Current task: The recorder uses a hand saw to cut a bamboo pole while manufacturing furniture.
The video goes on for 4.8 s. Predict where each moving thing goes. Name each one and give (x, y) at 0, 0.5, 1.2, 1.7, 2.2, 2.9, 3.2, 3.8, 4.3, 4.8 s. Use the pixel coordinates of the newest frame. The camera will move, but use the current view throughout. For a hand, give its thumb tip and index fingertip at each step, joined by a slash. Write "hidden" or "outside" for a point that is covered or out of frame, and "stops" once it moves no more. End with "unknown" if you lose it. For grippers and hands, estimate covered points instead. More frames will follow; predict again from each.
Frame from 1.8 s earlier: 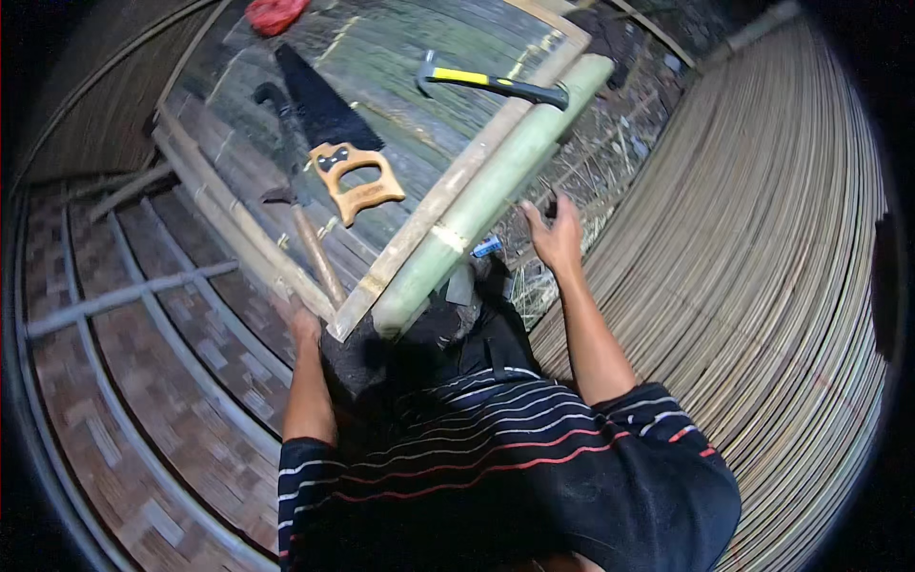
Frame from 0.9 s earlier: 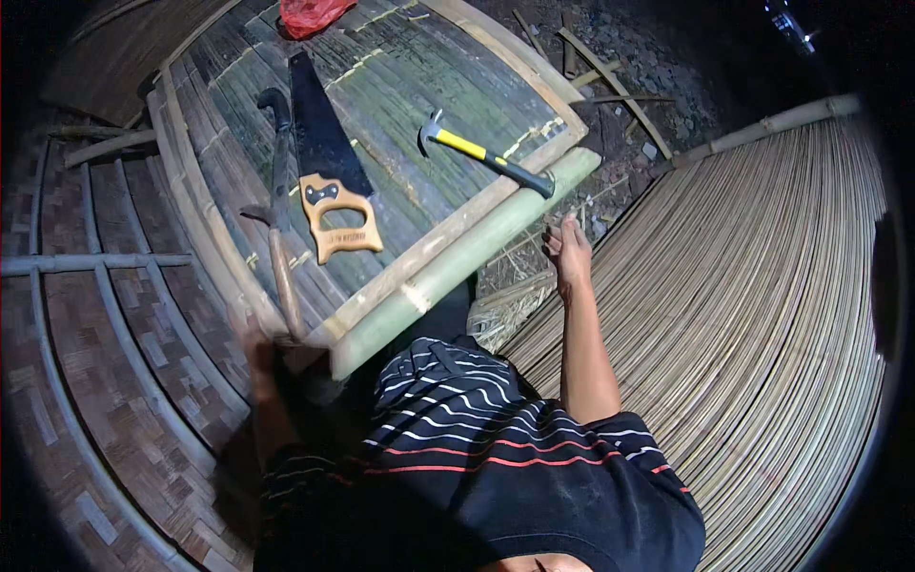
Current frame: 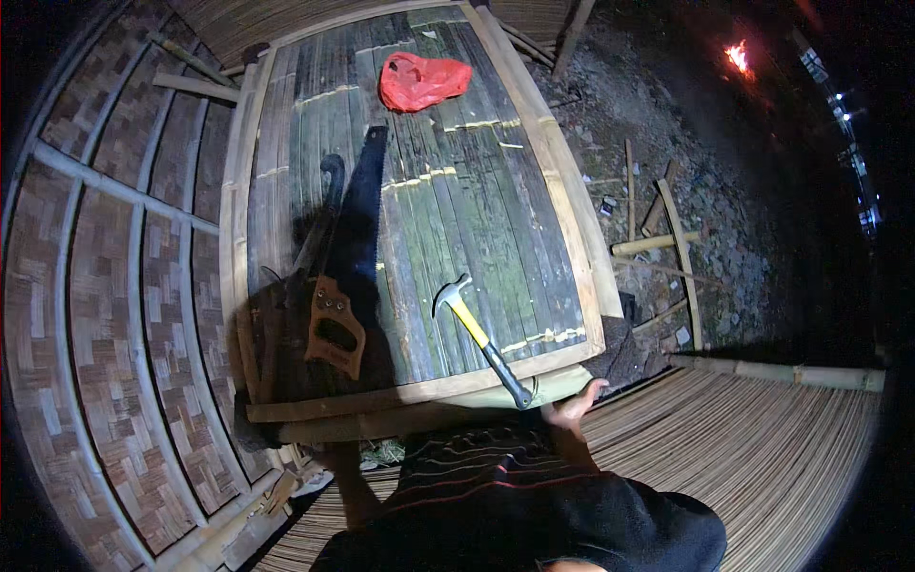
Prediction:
left hand: (299, 447)/(310, 418) (298, 437)/(306, 408) (306, 435)/(317, 405) (317, 441)/(332, 412) (336, 445)/(352, 419) (293, 440)/(292, 459) (259, 440)/(258, 443) (263, 428)/(254, 428) (296, 422)/(272, 421) (262, 406)/(243, 398)
right hand: (605, 381)/(569, 356) (602, 376)/(570, 354) (606, 370)/(575, 347) (608, 369)/(585, 353) (628, 352)/(593, 341) (632, 347)/(591, 330) (631, 338)/(590, 320) (446, 343)/(485, 324) (443, 330)/(479, 313) (431, 356)/(462, 337)

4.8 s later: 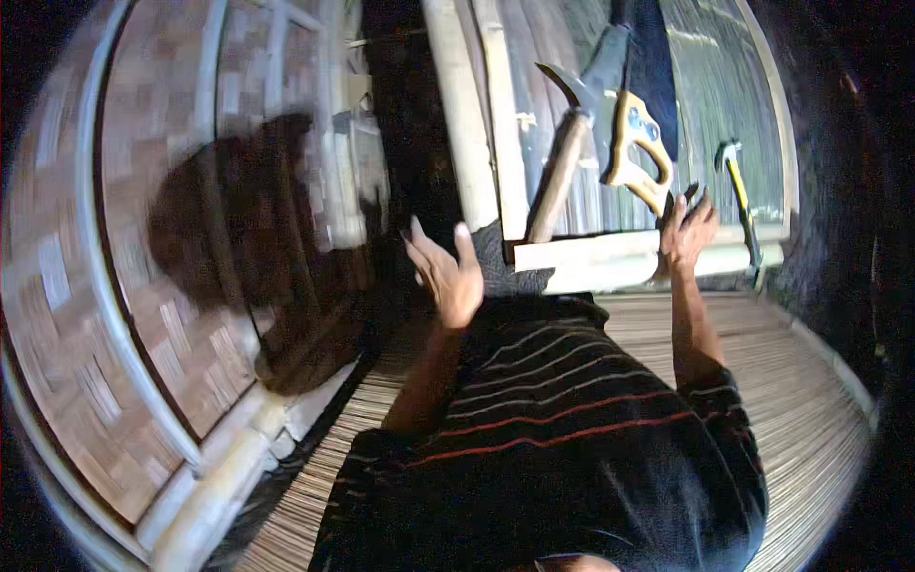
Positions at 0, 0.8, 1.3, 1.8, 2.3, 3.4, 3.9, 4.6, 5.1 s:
hand saw with wooden handle: (648, 79) (649, 101) (673, 245) (532, 360) (491, 339) (674, 201) (660, 120) stops
small sickle with wooden handle: (566, 154) (566, 154) (566, 154) (566, 154) (566, 154) (566, 154) (566, 154) (572, 175) (651, 352)
short split bamboo strip: (658, 242) (658, 242) (658, 242) (617, 209) (641, 207) (687, 240) (683, 257) (673, 257) (667, 244)
left hand: (463, 229)/(414, 220) (505, 181)/(506, 149) (505, 195)/(498, 183) (525, 219)/(510, 212) (530, 218)/(516, 213) (532, 253)/(521, 245) (529, 268)/(519, 264) (527, 265)/(520, 264) (529, 256)/(523, 256)
right hand: (681, 199)/(708, 190) (617, 173)/(635, 143) (603, 299)/(616, 304) (467, 413)/(473, 388) (436, 394)/(440, 380) (617, 268)/(644, 265) (615, 197)/(629, 172) (561, 191)/(596, 185) (660, 321)/(657, 340)

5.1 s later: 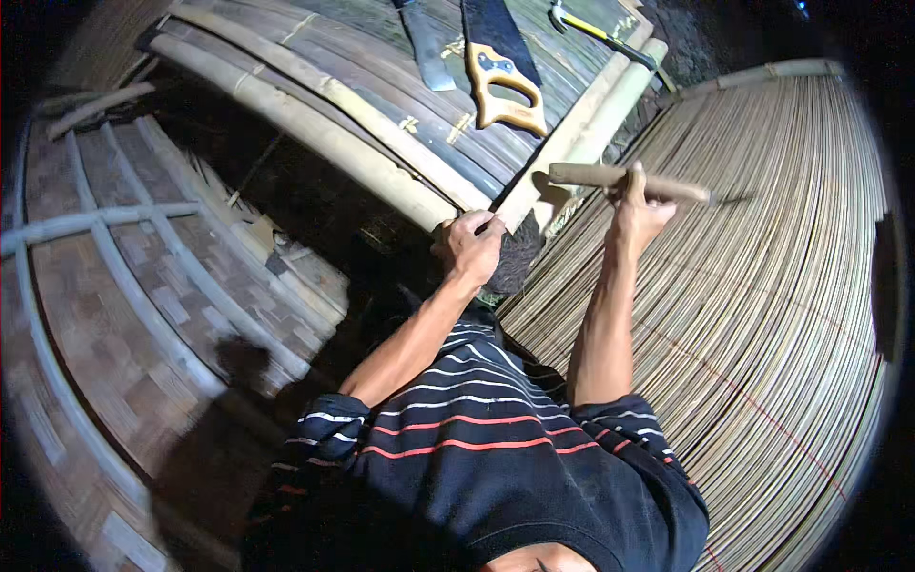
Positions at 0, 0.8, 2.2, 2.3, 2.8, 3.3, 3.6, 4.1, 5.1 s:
hand saw with wooden handle: (495, 36) (495, 36) (503, 36) (508, 23) (588, 261) (536, 291) (529, 304) (535, 317) (530, 326)
small sickle with wooden handle: (650, 184) (568, 207) (559, 211) stops
short split bamboo strip: (583, 114) (572, 128) (597, 106) (603, 93) (564, 145) (580, 131) (573, 134) (569, 136) (546, 152)
left hand: (501, 215)/(497, 221) (492, 218)/(492, 227) (500, 216)/(481, 202) (502, 219)/(482, 202) (492, 206)/(477, 210) (486, 204)/(476, 201) (477, 201)/(469, 193) (465, 199)/(460, 192) (462, 194)/(460, 192)
right hand: (633, 161)/(646, 178) (540, 191)/(541, 202) (511, 101)/(508, 89) (524, 110)/(532, 92) (574, 387)/(563, 366) (533, 394)/(526, 384) (521, 408)/(519, 399) (526, 422)/(527, 413) (523, 420)/(526, 411)

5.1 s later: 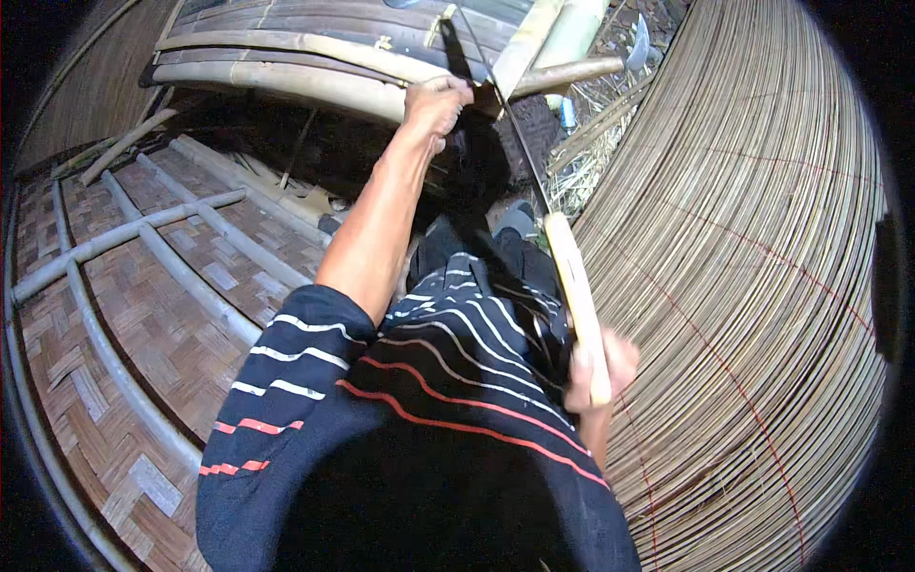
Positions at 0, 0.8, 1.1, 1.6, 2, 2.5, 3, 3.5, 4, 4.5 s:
hand saw with wooden handle: (543, 200) (550, 194) (543, 169) (533, 180) (527, 168) (543, 175) (538, 164) (511, 123) (520, 148) (537, 156)
short split bamboo strip: (538, 23) (523, 22) (529, 8) outside (522, 9) (524, 15) (514, 19) (513, 46) (502, 33) (519, 29)
left hand: (471, 96)/(469, 95) (464, 91)/(458, 88) (460, 83)/(454, 81) (460, 94)/(456, 85) (456, 99)/(447, 91) (464, 99)/(461, 87) (458, 98)/(456, 93) (457, 102)/(456, 100) (455, 101)/(444, 84) (463, 101)/(461, 94)
right hand: (571, 345)/(578, 332) (593, 333)/(594, 323) (595, 301)/(592, 290) (594, 320)/(594, 314) (591, 309)/(598, 313) (601, 309)/(603, 306) (601, 287)/(600, 287) (572, 255)/(585, 265) (577, 271)/(584, 268) (584, 274)/(588, 272)

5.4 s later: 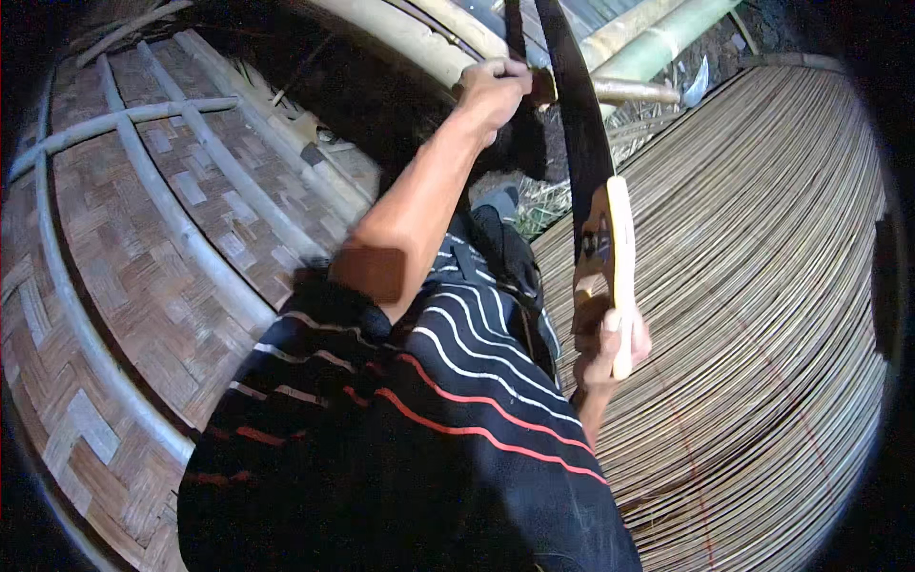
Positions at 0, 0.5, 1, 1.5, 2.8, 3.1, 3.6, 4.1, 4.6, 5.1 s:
hand saw with wooden handle: (592, 169) (557, 160) (642, 186) (595, 172) (578, 206) (579, 188) (581, 231) (576, 206) (593, 187) (584, 135)
short split bamboo strip: (629, 26) (625, 13) (625, 13) (646, 19) (591, 75) (588, 69) (583, 58) (578, 56) (603, 61) hidden
right hand: (603, 310)/(594, 294) (540, 314)/(561, 307) (653, 358)/(621, 321) (599, 339)/(590, 322) (556, 356)/(563, 340) (558, 336)/(569, 324) (572, 384)/(570, 362) (571, 359)/(574, 352) (584, 320)/(583, 313) (586, 265)/(587, 269)

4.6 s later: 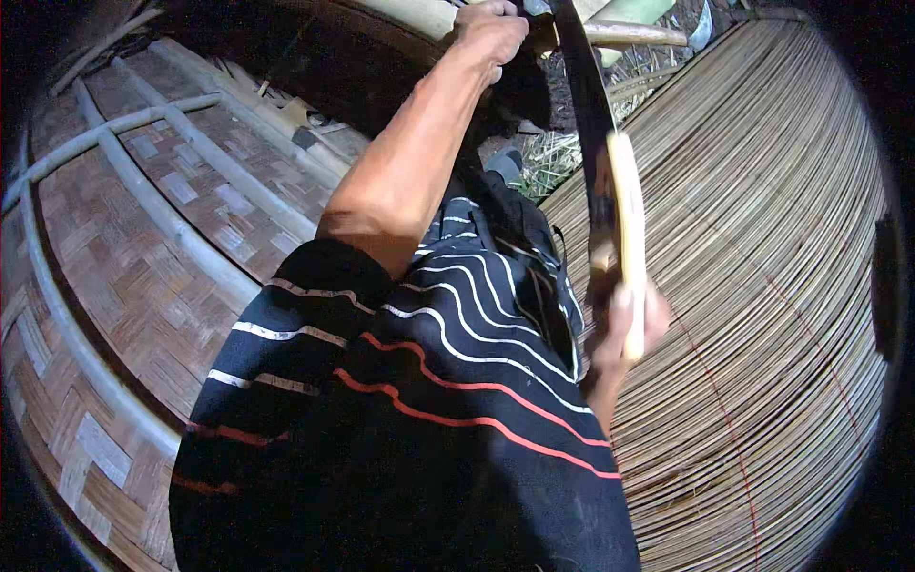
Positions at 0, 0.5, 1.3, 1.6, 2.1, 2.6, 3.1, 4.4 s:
hand saw with wooden handle: (600, 129) (584, 73) (583, 83) (578, 61) (604, 149) (593, 91) (588, 55) (605, 86)
left hand: (522, 28)/(523, 31) (506, 18)/(505, 16) (501, 16)/(491, 21) (502, 23)/(494, 23) (507, 15)/(504, 21) (512, 22)/(498, 31) (508, 16)/(508, 18) (494, 12)/(490, 11)
right hand: (609, 273)/(605, 267) (605, 212)/(605, 218) (597, 239)/(595, 233) (605, 215)/(600, 202) (624, 299)/(613, 285) (610, 237)/(604, 231) (604, 191)/(599, 196) (603, 217)/(593, 230)

